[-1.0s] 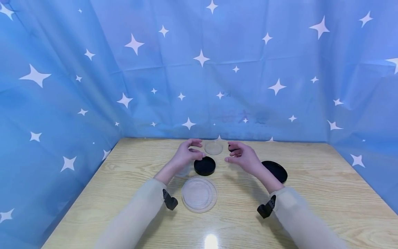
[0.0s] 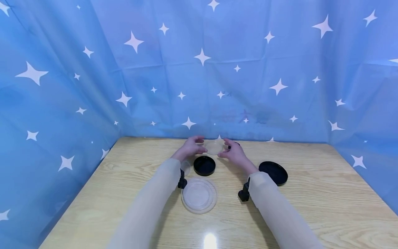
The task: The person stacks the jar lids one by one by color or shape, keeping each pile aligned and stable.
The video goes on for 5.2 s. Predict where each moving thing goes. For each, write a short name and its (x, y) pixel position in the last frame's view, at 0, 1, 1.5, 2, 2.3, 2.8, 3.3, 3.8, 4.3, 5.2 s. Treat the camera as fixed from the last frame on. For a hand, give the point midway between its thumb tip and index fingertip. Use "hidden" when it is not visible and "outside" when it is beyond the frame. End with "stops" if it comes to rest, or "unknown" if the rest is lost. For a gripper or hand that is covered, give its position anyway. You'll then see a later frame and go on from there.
medium clear plastic lid: (214, 147) (214, 148) (214, 148) (212, 147) (211, 146) (210, 152) (205, 168) (201, 191) stops
left hand: (210, 144) (212, 148) (212, 149) (211, 148) (210, 146) (208, 152) (203, 170) (197, 191) (196, 194) (195, 195)
right hand: (226, 146) (224, 149) (224, 149) (223, 148) (222, 146) (223, 152) (219, 169) (213, 189) (211, 192) (210, 193)

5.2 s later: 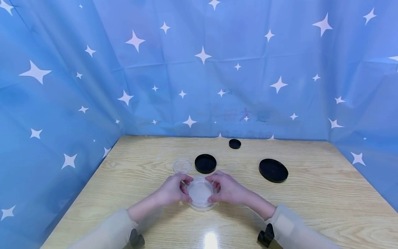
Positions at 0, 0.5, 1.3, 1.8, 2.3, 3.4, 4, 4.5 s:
left hand: (197, 192) (197, 193) (189, 180) (176, 166) (178, 165) (180, 166) stops
right hand: (211, 190) (211, 190) (205, 173) (192, 158) (192, 157) (192, 163) stops

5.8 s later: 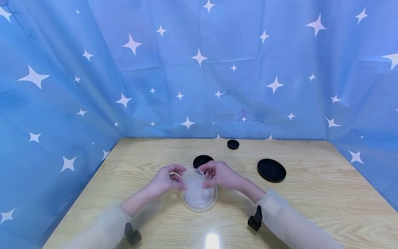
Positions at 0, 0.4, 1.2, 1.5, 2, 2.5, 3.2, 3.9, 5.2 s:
small clear plastic lid: (193, 180) (196, 188) stops
left hand: (191, 180) (193, 189) (195, 192) (195, 192) (196, 190) (213, 191) (252, 175) (263, 163) (267, 170)
right hand: (205, 178) (207, 187) (208, 190) (208, 190) (214, 186) (236, 180) (277, 172) (288, 166) (285, 172)

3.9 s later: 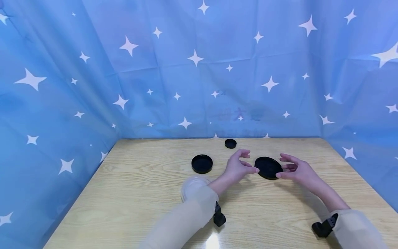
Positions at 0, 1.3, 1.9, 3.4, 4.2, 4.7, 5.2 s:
large black lid: (269, 168) (267, 168) (268, 170) (262, 181) (251, 190) stops
left hand: (260, 160) (263, 168) (264, 169) (259, 181) (247, 192) (245, 196) (243, 196)
right hand: (284, 163) (281, 169) (280, 170) (276, 180) (266, 190) (263, 193) (262, 191)

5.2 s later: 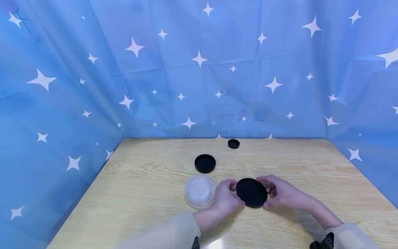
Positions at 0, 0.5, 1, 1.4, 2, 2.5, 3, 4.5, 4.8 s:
medium black lid: (205, 163) (205, 163) (205, 163) (205, 163) (205, 163) (205, 163) (205, 164) (212, 161) (219, 163)
left hand: (246, 195) (230, 174) (193, 151) (191, 154) (198, 157) (201, 159) (203, 163) (210, 162) (217, 164)
right hand: (264, 191) (263, 170) (235, 150) (221, 153) (217, 160) (216, 162) (216, 163) (223, 161) (231, 162)

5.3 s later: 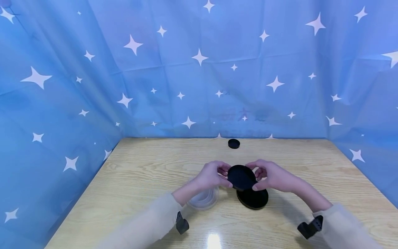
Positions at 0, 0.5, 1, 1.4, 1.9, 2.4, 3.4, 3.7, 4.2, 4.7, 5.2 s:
medium black lid: (241, 178) (252, 189) (253, 192) stops
small black lid: (234, 144) (234, 144) (234, 144) (234, 144) (234, 144) (234, 144) (234, 143) (235, 146) (236, 148) (238, 146) (245, 153)
left hand: (237, 177) (248, 190) (247, 193) (248, 180) (238, 143) (233, 137) (235, 142) (237, 146) (238, 149) (241, 146) (246, 154)
right hand: (253, 176) (264, 189) (264, 193) (260, 174) (250, 147) (245, 138) (245, 143) (245, 145) (244, 148) (247, 146) (253, 154)

